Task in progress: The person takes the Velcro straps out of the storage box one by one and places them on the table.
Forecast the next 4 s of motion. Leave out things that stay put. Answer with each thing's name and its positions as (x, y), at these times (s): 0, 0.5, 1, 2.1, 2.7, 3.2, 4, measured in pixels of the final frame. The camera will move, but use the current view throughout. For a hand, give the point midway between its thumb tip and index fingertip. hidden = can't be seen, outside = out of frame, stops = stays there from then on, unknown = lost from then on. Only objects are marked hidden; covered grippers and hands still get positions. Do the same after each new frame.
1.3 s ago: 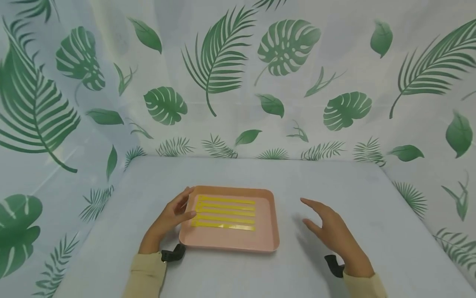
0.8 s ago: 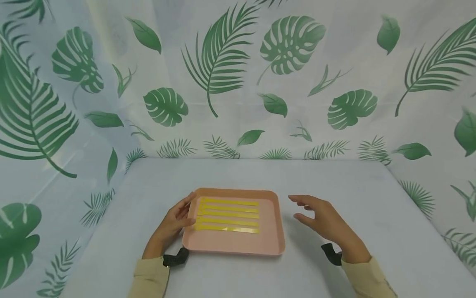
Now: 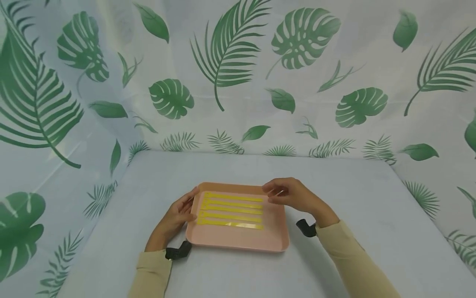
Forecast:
yellow Velcro strap: (230, 224) (230, 224) (230, 224) (228, 224) (231, 223) (241, 213) (266, 202)
right hand: (274, 196) (255, 203) (241, 211) (237, 221) (243, 220) (251, 213) (275, 200)

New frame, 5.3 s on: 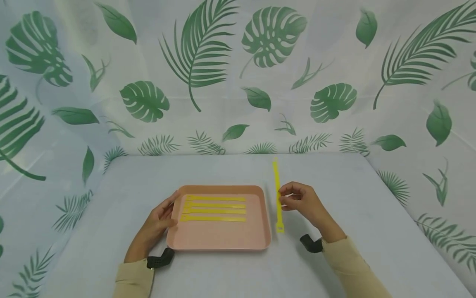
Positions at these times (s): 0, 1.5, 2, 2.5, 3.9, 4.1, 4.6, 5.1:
yellow Velcro strap: (278, 196) (280, 208) stops
right hand: (287, 196) (287, 206) (289, 207) (287, 202) (265, 193) (261, 192) (251, 193) (239, 197)

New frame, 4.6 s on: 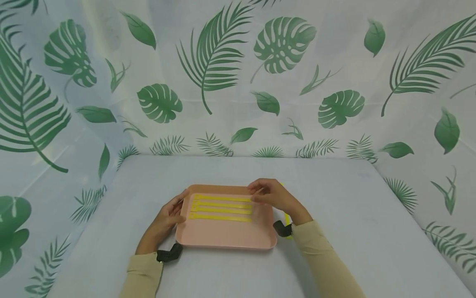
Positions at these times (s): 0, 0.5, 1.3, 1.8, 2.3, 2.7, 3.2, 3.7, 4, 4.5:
yellow Velcro strap: (220, 219) (220, 219) (220, 219) (220, 219) (220, 217) (220, 218) (220, 221) (221, 211) (225, 207) (233, 202)
right hand: (258, 194) (246, 198) (234, 204) (229, 212) (231, 213) (232, 215) (232, 218) (233, 212) (236, 207) (241, 200)

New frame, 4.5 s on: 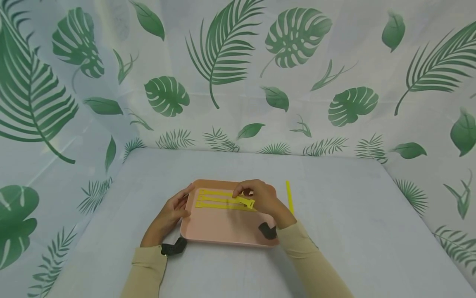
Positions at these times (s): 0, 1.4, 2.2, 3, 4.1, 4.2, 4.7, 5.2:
yellow Velcro strap: (239, 199) (252, 189) (275, 187) (292, 192) (306, 202) (306, 204) (304, 210) (303, 210)
right hand: (247, 198) (261, 187) (282, 186) (300, 190) (313, 198) (313, 199) (311, 206) (310, 208)

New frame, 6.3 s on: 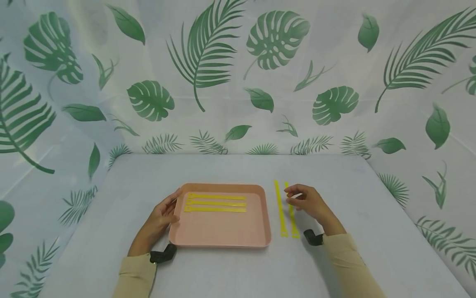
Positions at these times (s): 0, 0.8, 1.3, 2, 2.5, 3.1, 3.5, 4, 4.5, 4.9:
right hand: (293, 196) (279, 191) (272, 188) (257, 185) (247, 187) (234, 191) (229, 195) (225, 200) (228, 207) (227, 207)

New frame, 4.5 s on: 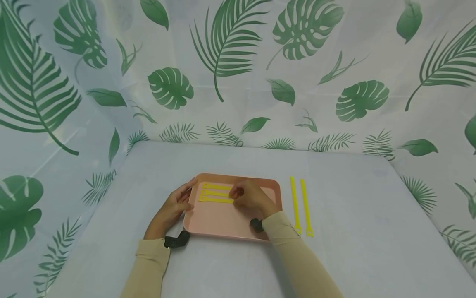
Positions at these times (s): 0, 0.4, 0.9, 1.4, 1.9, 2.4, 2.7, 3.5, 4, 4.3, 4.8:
yellow Velcro strap: (231, 201) (231, 201) (231, 202) (233, 194) (237, 191) (241, 195) (246, 195) (252, 186) (263, 187) (272, 187) (285, 189)
right hand: (242, 201) (242, 201) (244, 202) (244, 196) (248, 192) (250, 189) (252, 188) (260, 181) (271, 182) (280, 183) (293, 185)

